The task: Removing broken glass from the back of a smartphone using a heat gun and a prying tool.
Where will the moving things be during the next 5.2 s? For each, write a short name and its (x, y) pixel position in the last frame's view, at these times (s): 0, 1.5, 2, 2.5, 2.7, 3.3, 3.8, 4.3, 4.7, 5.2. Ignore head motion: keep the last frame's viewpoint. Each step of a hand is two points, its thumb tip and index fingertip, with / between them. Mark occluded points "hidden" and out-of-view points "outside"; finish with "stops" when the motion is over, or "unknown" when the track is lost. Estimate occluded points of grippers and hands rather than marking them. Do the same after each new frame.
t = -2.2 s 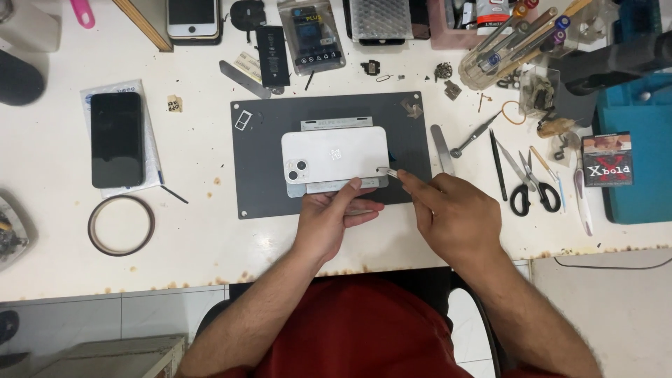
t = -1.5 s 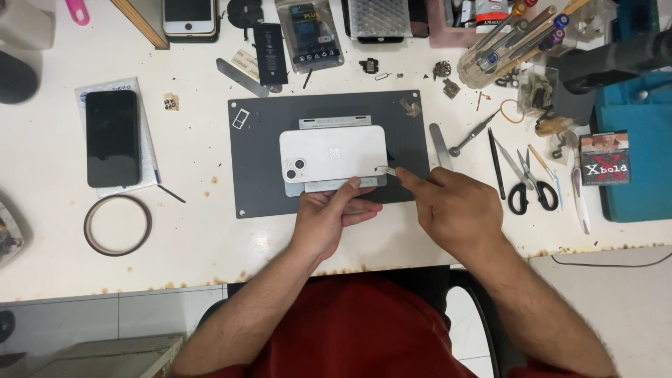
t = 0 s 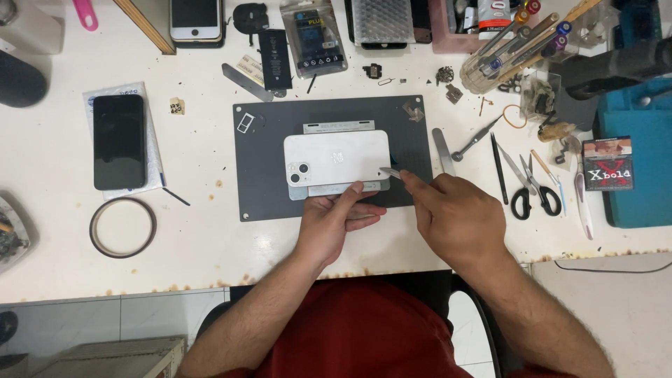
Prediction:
thin metal prying knife: (395, 173) outside hidden hidden hidden (569, 123) (463, 154) (447, 174) (439, 190) (436, 199)
black heat gun with hose: hidden hidden hidden hidden (603, 133) (436, 78) (438, 84) (440, 65) (450, 82) (467, 71)
left hand: (362, 184)/(370, 191) (349, 215)/(351, 203) (352, 271)/(345, 267) (308, 227)/(304, 236) (330, 200)/(330, 176) (469, 101)/(468, 22) (486, 94)/(438, 118) (480, 74)/(443, 108) (485, 94)/(430, 120) (507, 78)/(456, 112)
right hand: (423, 191)/(407, 179) outside/(651, 144) unknown

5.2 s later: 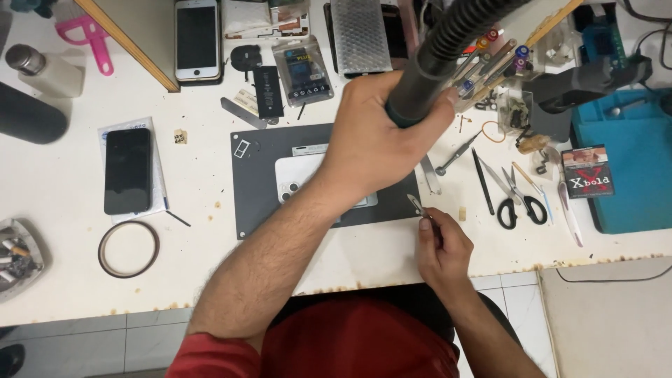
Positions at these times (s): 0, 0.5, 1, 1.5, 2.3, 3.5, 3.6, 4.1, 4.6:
black heat gun with hose: (416, 94) (435, 87) (417, 88) (416, 90) (402, 103) (401, 74) (402, 84) (409, 97) (412, 102)
left hand: (450, 99)/(410, 129) (466, 100)/(418, 127) (451, 98)/(403, 126) (447, 101)/(398, 126) (438, 106)/(395, 133) (443, 82)/(386, 111) (444, 91)/(408, 107) (447, 104)/(399, 126) (453, 111)/(392, 130)

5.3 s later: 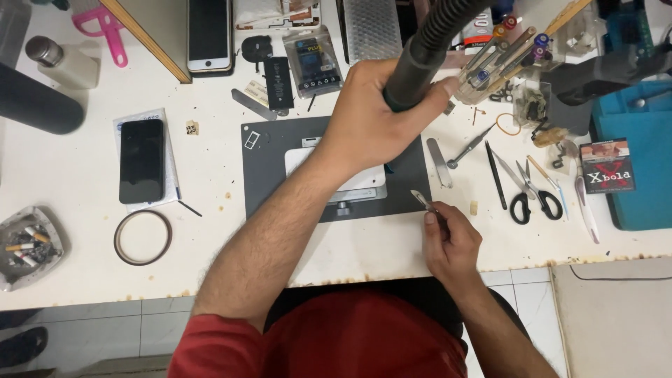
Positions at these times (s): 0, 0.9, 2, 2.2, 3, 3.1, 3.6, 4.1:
thin metal prying knife: (428, 207) (428, 207) (379, 224) (368, 214) (386, 244) (390, 249) (410, 253) (413, 249)
black heat gun with hose: (411, 78) (412, 93) (419, 56) (434, 61) (420, 103) (428, 100) (425, 87) (415, 87)
left hand: (453, 86)/(442, 87) (453, 99)/(442, 92) (468, 63)/(412, 96) (479, 67)/(418, 98) (464, 112)/(398, 136) (470, 110)/(403, 130) (468, 95)/(421, 118) (458, 93)/(467, 82)
right hand: (431, 216)/(429, 206) (431, 215)/(430, 205) (360, 234)/(375, 183) (348, 237)/(361, 170) (366, 251)/(384, 206) (373, 256)/(389, 214) (393, 252)/(411, 221) (397, 245)/(412, 218)

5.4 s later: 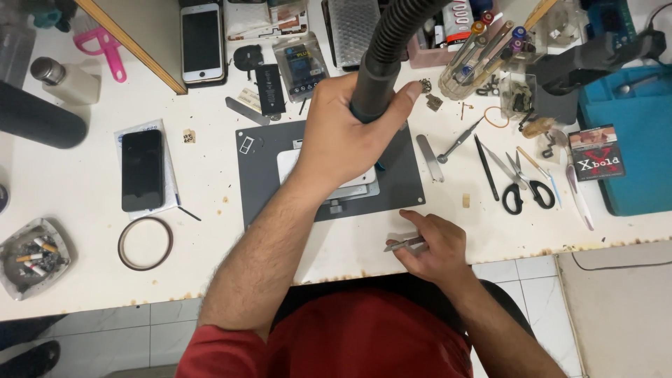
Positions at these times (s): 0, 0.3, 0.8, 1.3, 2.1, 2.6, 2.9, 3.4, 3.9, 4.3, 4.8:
thin metal prying knife: (405, 244) (406, 242) (407, 243) (407, 241) (416, 240) hidden hidden hidden hidden hidden (405, 170)
black heat gun with hose: (374, 89) (390, 79) (385, 81) (404, 70) (382, 90) (396, 93) (429, 98) outside outside hidden hidden
left hand: (416, 88)/(363, 120) (428, 82)/(380, 114) (421, 83)/(375, 116) (438, 79)/(438, 86) (424, 90)/(374, 121) (441, 99)/(441, 83) (448, 129)/(402, 79) (356, 235)/(338, 250) (355, 247)/(341, 265) (340, 219)/(350, 214) (336, 192)/(349, 199)
right hand: (389, 236)/(404, 215) (388, 238)/(404, 215) (389, 236)/(404, 215) (391, 233)/(404, 214) (404, 225)/(410, 222) (394, 148)/(423, 160) (405, 119)/(412, 105) outside (657, 9)/outside (651, 39)/outside (418, 181)/(413, 171)

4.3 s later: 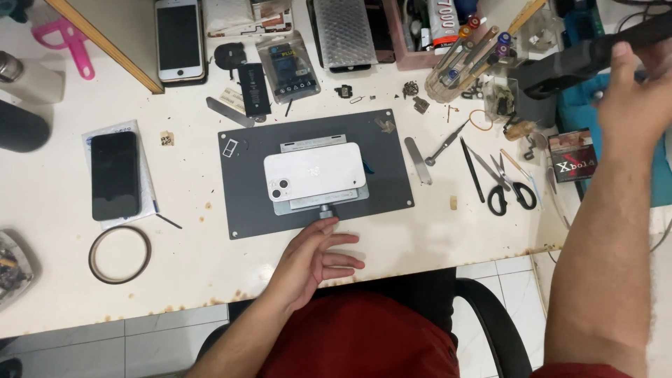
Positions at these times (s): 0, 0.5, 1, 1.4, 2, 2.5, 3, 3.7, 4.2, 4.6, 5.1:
thin metal prying knife: hidden (395, 175) (375, 186) (373, 187) (369, 189) (366, 189) (381, 186) (374, 188) stops
left hand: (330, 226)/(340, 220) (325, 198)/(338, 205) (337, 192)/(351, 200) (342, 192)/(350, 198) (344, 192)/(348, 197) (344, 192)/(349, 198) stops
right hand: (624, 48)/(644, 43) (408, 186)/(402, 176) (401, 199)/(387, 190) (403, 202)/(384, 192) (398, 214)/(387, 198) (395, 214)/(380, 196) (408, 204)/(392, 191) (401, 207)/(387, 196) stops

